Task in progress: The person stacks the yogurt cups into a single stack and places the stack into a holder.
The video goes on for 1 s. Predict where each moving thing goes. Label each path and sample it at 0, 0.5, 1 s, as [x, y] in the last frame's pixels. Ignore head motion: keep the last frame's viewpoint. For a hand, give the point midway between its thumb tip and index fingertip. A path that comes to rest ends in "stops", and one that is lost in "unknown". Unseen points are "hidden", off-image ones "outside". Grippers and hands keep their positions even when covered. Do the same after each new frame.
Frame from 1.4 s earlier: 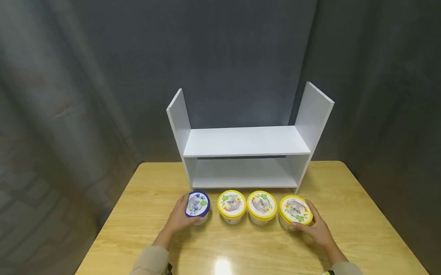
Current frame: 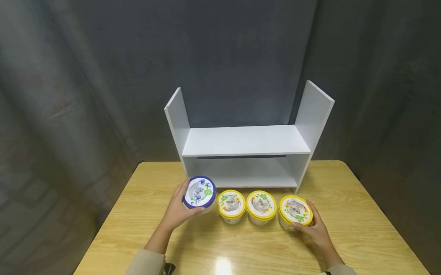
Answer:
yogurt cup with blue lid: [200, 195] [224, 191] [251, 193]
left hand: [199, 195] [222, 190] [251, 191]

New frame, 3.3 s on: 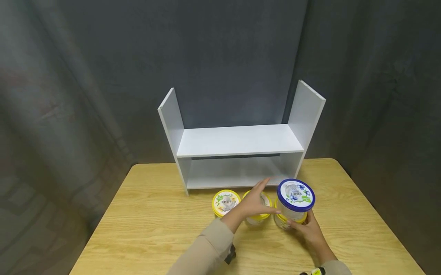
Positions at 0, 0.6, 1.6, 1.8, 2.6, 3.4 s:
yogurt cup with yellow lid: [226, 204] [226, 204] [228, 206] [227, 206] [226, 196] [245, 180]
left hand: [280, 195] [249, 197] [227, 206] [226, 206] [225, 196] [244, 178]

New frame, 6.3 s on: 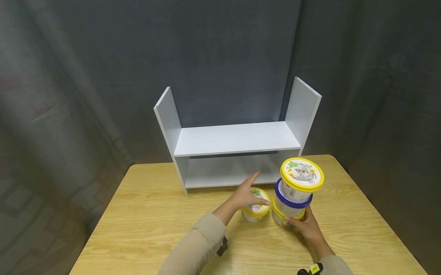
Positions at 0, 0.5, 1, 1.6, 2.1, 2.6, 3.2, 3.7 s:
yogurt cup with yellow lid: [256, 206] [256, 204] [256, 204] [252, 203] [251, 196] [253, 183] [258, 166] [274, 150]
left hand: [269, 188] [258, 202] [256, 204] [253, 203] [251, 194] [252, 180] [257, 160] [272, 142]

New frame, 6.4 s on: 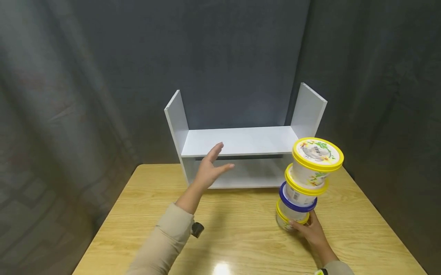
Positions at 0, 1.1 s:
left hand: [230, 154] [174, 148]

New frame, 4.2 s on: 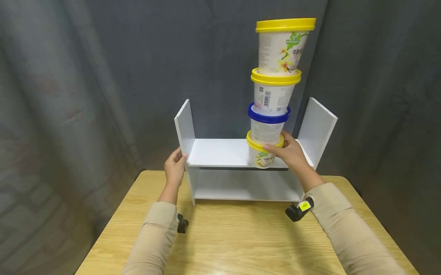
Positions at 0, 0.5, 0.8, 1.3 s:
yogurt cup with yellow lid: [283, 47] [274, 50] stops
left hand: [185, 151] [188, 153] [188, 156] [189, 161]

